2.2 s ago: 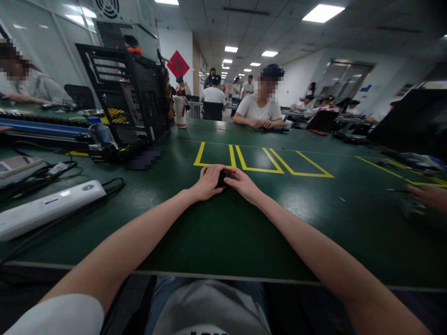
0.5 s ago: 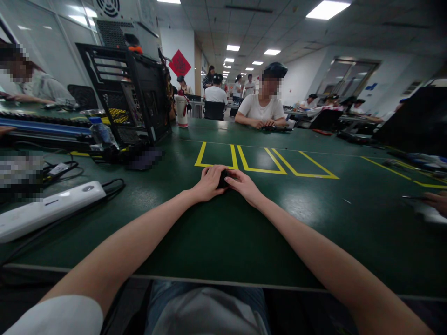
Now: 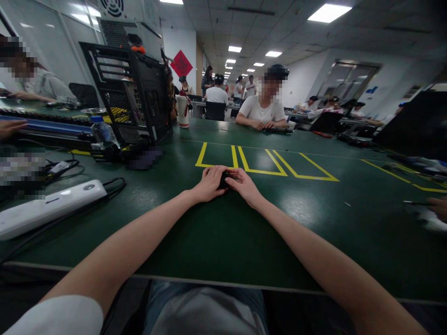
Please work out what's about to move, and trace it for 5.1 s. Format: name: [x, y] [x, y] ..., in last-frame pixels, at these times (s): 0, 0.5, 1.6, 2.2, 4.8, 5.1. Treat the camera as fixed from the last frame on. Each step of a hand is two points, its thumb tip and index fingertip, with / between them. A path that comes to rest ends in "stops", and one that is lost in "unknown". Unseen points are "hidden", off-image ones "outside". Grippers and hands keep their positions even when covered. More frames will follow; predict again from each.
black computer mouse: [223, 180] [224, 179] [225, 177] [227, 177] [60, 228] [71, 237]
left hand: [225, 188]/[230, 171] [226, 189]/[230, 171] [228, 188]/[229, 170] [233, 184]/[228, 166] [73, 230]/[78, 214] [85, 236]/[90, 219]
right hand: [227, 179]/[229, 172] [227, 179]/[228, 173] [231, 182]/[229, 173] [241, 183]/[243, 174] [317, 235]/[316, 227] [314, 235]/[313, 227]

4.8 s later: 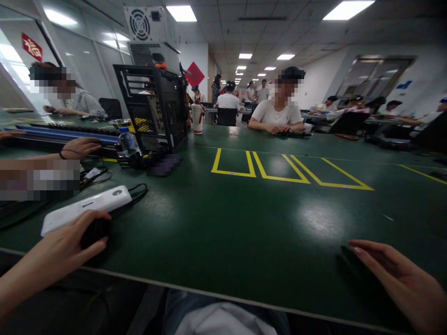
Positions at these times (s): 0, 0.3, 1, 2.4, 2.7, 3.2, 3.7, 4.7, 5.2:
black computer mouse: [95, 233] [104, 241] [239, 185] [242, 194] stops
left hand: [106, 234]/[109, 220] [115, 241]/[119, 224] [243, 194]/[242, 182] [245, 205]/[250, 183] stops
right hand: [356, 255]/[353, 245] [353, 255]/[350, 245] [244, 187]/[243, 186] [249, 198]/[248, 189] [249, 194]/[247, 187] [248, 193]/[248, 188] [248, 195]/[249, 189] [246, 199]/[247, 190] [247, 199]/[247, 189]

